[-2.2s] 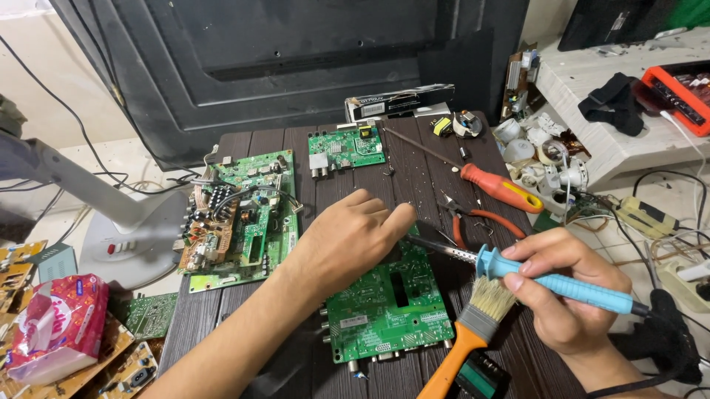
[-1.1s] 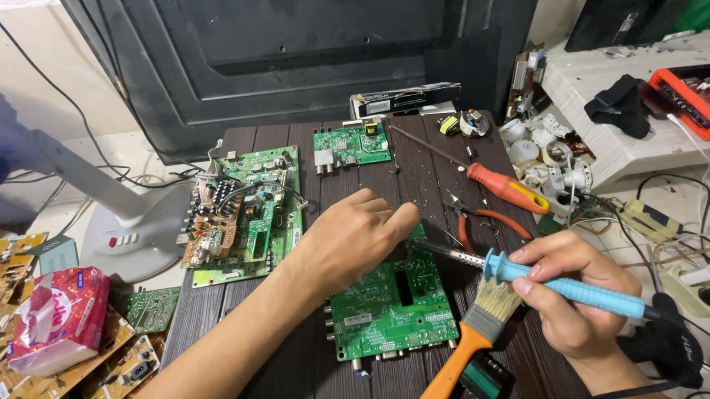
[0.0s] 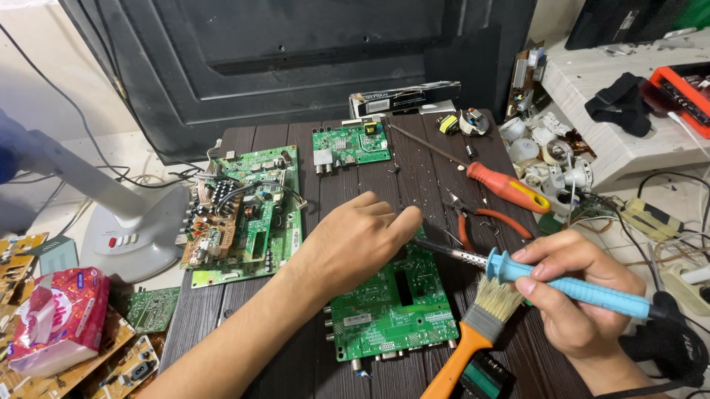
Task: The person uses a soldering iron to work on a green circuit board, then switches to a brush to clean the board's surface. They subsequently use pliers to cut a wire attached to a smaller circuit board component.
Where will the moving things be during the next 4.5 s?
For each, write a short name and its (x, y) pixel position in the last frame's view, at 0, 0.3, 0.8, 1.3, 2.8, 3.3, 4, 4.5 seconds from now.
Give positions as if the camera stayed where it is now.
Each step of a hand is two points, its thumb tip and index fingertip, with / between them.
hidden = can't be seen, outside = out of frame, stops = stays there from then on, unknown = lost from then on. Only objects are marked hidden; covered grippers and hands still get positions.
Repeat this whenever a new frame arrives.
left hand: (390, 223)/(399, 234) (394, 223)/(400, 234) (394, 224)/(402, 232) (391, 221)/(400, 232) (399, 226)/(398, 234) (342, 180)/(370, 174) (355, 194)/(356, 181) (356, 193)/(356, 181)
right hand: (524, 276)/(539, 277) (524, 277)/(539, 278) (526, 276)/(541, 278) (527, 276)/(540, 278) (541, 283)/(554, 281) (532, 285)/(544, 282) (533, 286)/(546, 281) (537, 287)/(550, 280)

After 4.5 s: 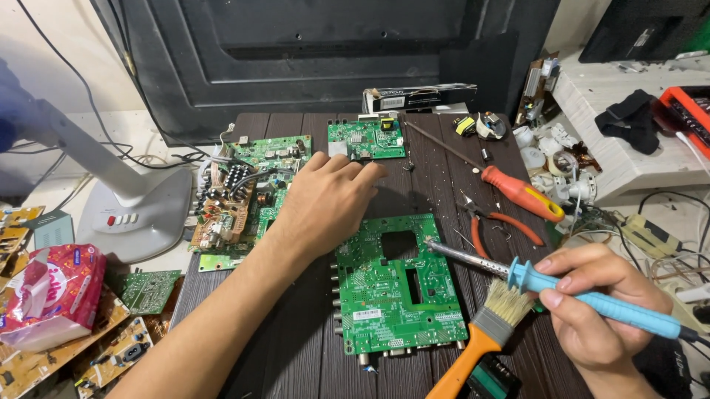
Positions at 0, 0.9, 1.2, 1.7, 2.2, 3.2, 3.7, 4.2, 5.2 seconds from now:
right hand: (552, 294)/(565, 288) (570, 304)/(580, 289) (568, 302)/(578, 290) (566, 300)/(578, 287) (568, 303)/(576, 289) (572, 308)/(575, 293) stops

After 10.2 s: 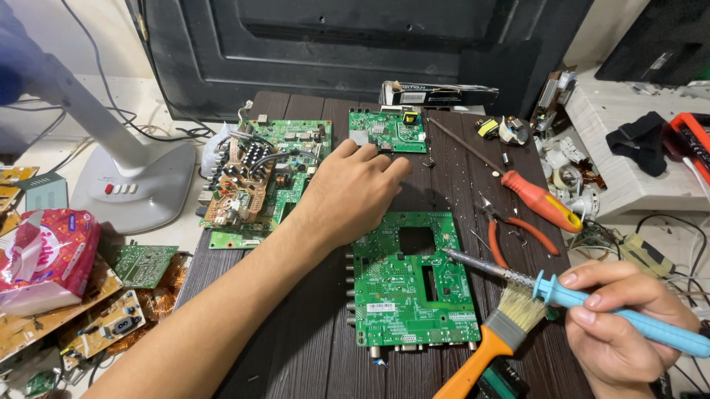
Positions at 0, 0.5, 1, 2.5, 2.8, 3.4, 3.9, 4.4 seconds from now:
blue soldering iron: (577, 299) (576, 299) (577, 299) (585, 295) (659, 184) (612, 224) (607, 226) (602, 237)
left hand: (398, 186)/(392, 177) (398, 187)/(393, 176) (397, 187)/(393, 176) (399, 191)/(393, 181) (388, 189)/(388, 196) (374, 194)/(389, 190) (326, 84)/(353, 89) (403, 297)/(362, 245)
right hand: (588, 318)/(591, 300) (587, 320)/(592, 300) (588, 320)/(591, 300) (600, 319)/(606, 297) outside (694, 252)/(650, 205) (704, 229)/(655, 238) (697, 272)/(653, 244)

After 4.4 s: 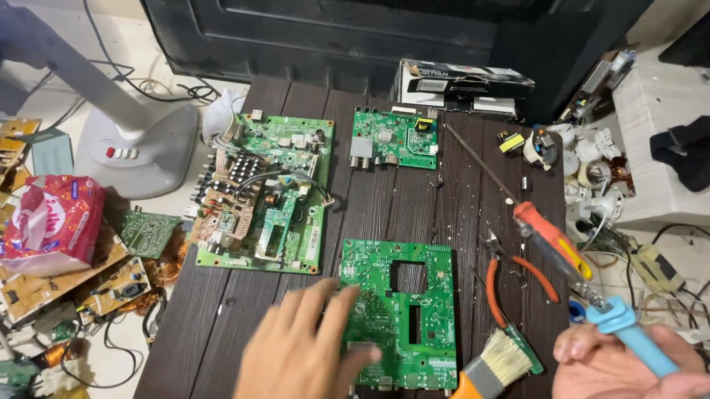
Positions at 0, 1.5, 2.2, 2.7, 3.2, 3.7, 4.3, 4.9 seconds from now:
blue soldering iron: (609, 314) (677, 293) (621, 232) (602, 230) (553, 267) (552, 265) (557, 282) (556, 281)
red-handled cutting pliers: (508, 267) (508, 267) (530, 255) (507, 238) (406, 214) (402, 221) stops
red and yellow screwdriver: (527, 214) (527, 214) (571, 236) (527, 188) stops
left hand: (384, 351)/(350, 288) (456, 397)/(466, 368) (533, 261)/(548, 225) (509, 236)/(518, 221) (406, 207)/(418, 201) (399, 213)/(408, 205) stops
right hand: (702, 388)/(663, 335) (676, 357)/(690, 358) (578, 264)/(588, 254) (602, 257)/(615, 245) (560, 299)/(571, 275) (559, 302)/(571, 278) (569, 320)/(578, 289) (567, 322)/(579, 291)

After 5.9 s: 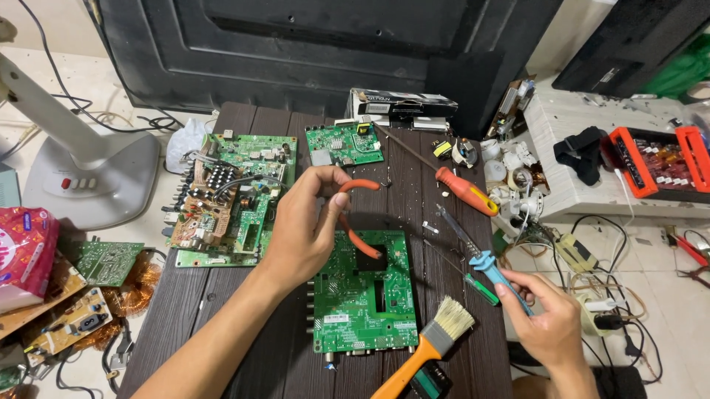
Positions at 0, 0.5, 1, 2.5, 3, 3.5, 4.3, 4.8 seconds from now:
orange-handled paintbrush: (428, 347) (428, 347) (428, 347) (425, 348) (405, 281) (385, 263) (372, 276) (393, 246)
red-handled cutting pliers: (346, 204) (346, 203) (346, 204) (337, 197) (293, 172) stops
left hand: (340, 193)/(347, 187) (340, 193)/(347, 186) (339, 195)/(346, 186) (334, 193)/(344, 187) (302, 168)/(305, 195) (293, 165)/(310, 194) (286, 164)/(306, 197) (284, 161)/(306, 195)
right hand: (502, 289)/(500, 274) (503, 296)/(507, 274) (510, 305)/(509, 290) (446, 349)/(422, 335) (374, 301)/(357, 279) (354, 279)/(344, 261) (337, 294)/(323, 272) (348, 269)/(356, 249)

